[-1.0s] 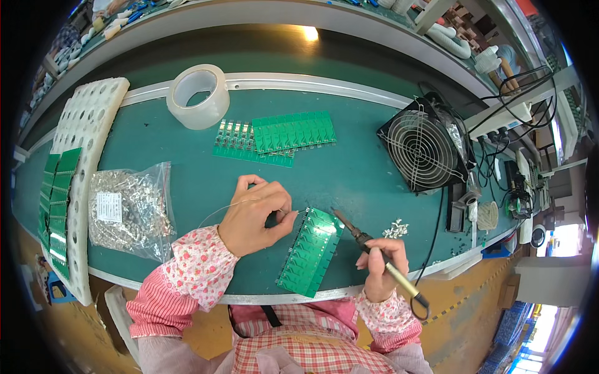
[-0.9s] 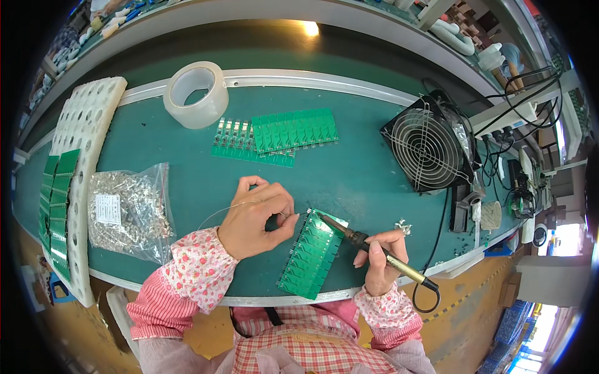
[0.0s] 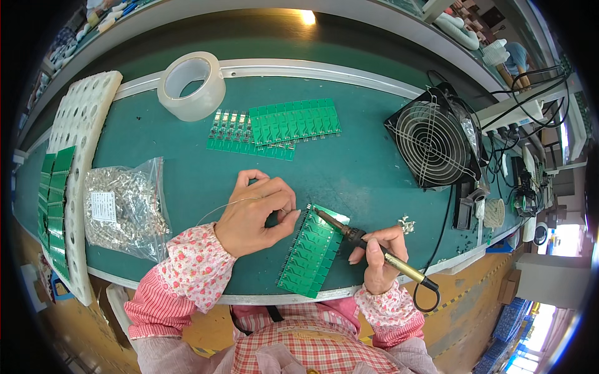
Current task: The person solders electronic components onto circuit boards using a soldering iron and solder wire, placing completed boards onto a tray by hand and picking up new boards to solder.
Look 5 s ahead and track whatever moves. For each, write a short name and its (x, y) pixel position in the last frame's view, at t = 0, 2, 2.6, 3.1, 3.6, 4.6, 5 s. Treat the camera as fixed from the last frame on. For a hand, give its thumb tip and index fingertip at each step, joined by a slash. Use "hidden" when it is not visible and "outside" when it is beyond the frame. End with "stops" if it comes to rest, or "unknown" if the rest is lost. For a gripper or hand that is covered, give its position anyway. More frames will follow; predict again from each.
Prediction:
soldering iron: (375, 248) (374, 255) (373, 254) (372, 253) (371, 254) (369, 263) (368, 263)

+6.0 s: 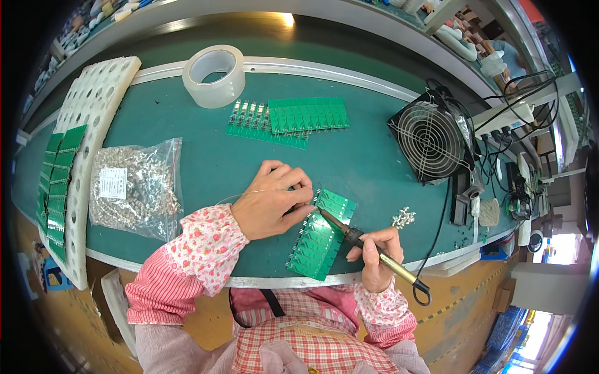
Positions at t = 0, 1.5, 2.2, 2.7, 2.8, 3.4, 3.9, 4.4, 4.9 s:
soldering iron: (373, 248) (369, 257) (370, 255) (370, 255) (369, 255) (370, 262) stops
solder wire: (257, 192) (255, 200) (256, 199) (255, 199) (256, 199) (254, 201) stops
left hand: (306, 210)/(297, 207) (301, 218)/(299, 212) (302, 218)/(304, 209) (301, 217)/(305, 208) (302, 218)/(306, 209) (299, 226)/(300, 217) stops
right hand: (367, 239)/(366, 239) (366, 249)/(364, 248) (366, 247)/(364, 245) (366, 246)/(364, 246) (365, 247)/(364, 245) (370, 255)/(367, 254) (365, 255)/(363, 253) stops

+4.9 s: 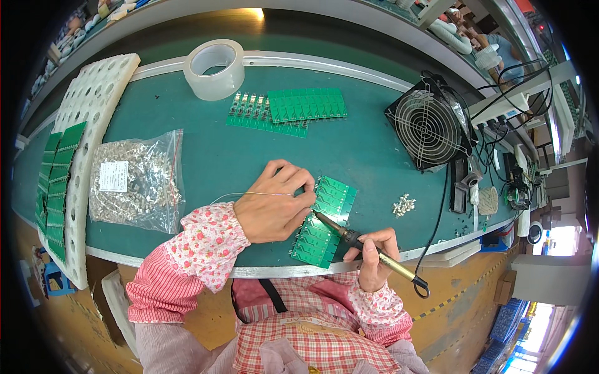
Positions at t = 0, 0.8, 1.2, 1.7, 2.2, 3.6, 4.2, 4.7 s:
soldering iron: (371, 249) (369, 248) (344, 260) (368, 253) (370, 251) (368, 250) (369, 249) (371, 255)
solder wire: (256, 194) (249, 183) (281, 276) (221, 236) (227, 215) stops
left hand: (302, 212)/(306, 204) (291, 192)/(292, 183) (312, 271)/(319, 266) (281, 238)/(269, 244) (283, 226)/(266, 236) (290, 223)/(275, 233) (291, 223)/(276, 234) (286, 226)/(272, 236)
right hand: (368, 240)/(366, 239) (366, 241)/(365, 239) (326, 273)/(333, 263) (343, 253)/(352, 243) (363, 243)/(364, 241) (357, 244)/(361, 242) (358, 241)/(361, 240) (371, 250)/(370, 249)

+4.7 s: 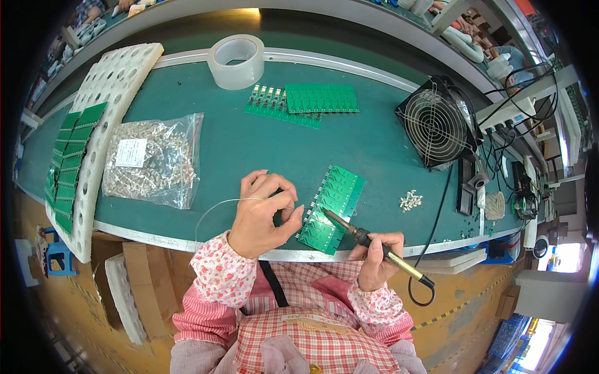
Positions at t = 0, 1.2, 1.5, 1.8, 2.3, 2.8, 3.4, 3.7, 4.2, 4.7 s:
soldering iron: (376, 246) (373, 249) (371, 248) (370, 249) (372, 247) (372, 248) (371, 255) stops
left hand: (296, 211)/(281, 218) (297, 215)/(282, 222) (299, 217)/(284, 223) (299, 216)/(284, 223) (302, 215)/(288, 221) (303, 216)/(289, 220) (299, 222)/(280, 226) (298, 225)/(282, 229) unknown
right hand: (377, 240)/(376, 240) (367, 243)/(368, 242) (364, 241)/(365, 241) (362, 242)/(365, 241) (364, 241)/(366, 240) (363, 240)/(366, 240) (366, 248)/(367, 248) (362, 248)/(364, 246) stops

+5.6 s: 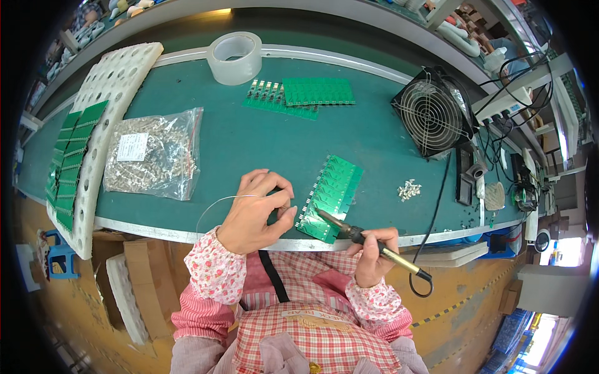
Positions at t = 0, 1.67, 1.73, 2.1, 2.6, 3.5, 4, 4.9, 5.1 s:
soldering iron: (373, 243) (366, 247) (366, 247) (365, 251) (372, 247) (362, 255) stops
left hand: (289, 213)/(279, 214) (296, 220)/(288, 218) (296, 220)/(289, 219) (296, 219)/(288, 217) (294, 217)/(286, 215) (291, 226)/(287, 224) stops
right hand: (365, 235)/(366, 235) (361, 241)/(362, 239) (361, 242)/(362, 239) (357, 244)/(358, 243) (368, 241)/(368, 240) (356, 249)/(357, 248) stops

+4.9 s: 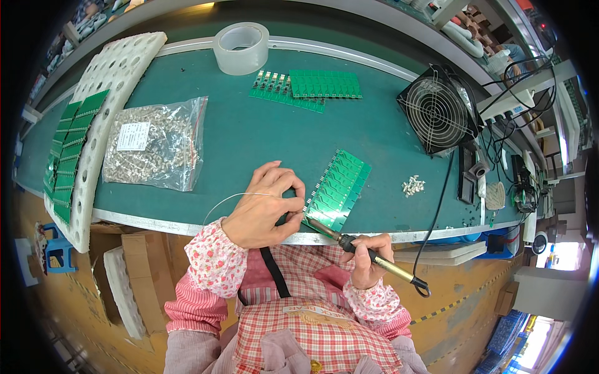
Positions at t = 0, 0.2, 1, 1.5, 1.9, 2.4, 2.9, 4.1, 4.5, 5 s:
soldering iron: (366, 252) (366, 249) (364, 255) (366, 257) (365, 261) (362, 262) (364, 258) (369, 241) (371, 180) (400, 191)
solder wire: (250, 194) (249, 193) (251, 193) (246, 193) (259, 221) (265, 228) (267, 229) (268, 255) (264, 224) (253, 186)
green circuit board panel: (336, 193) (336, 193) (336, 193) (336, 193) (336, 193) (336, 193) (336, 193) (336, 193) (330, 192) (340, 167)
left hand: (296, 218)/(292, 216) (297, 218)/(290, 217) (298, 219)/(293, 216) (295, 215)/(289, 211) (290, 227)/(289, 221) (293, 228)/(292, 220) (295, 228)/(293, 217) (299, 257)/(291, 260) (273, 225)/(271, 238) (276, 197)/(279, 190)
right hand: (358, 246)/(359, 244) (361, 243)/(361, 241) (356, 246)/(358, 246) (358, 249)/(360, 247) (358, 255)/(360, 250) (352, 254)/(355, 251) (353, 247)/(356, 247) (348, 248)/(355, 236) (353, 194)/(365, 165) (384, 182)/(397, 174)

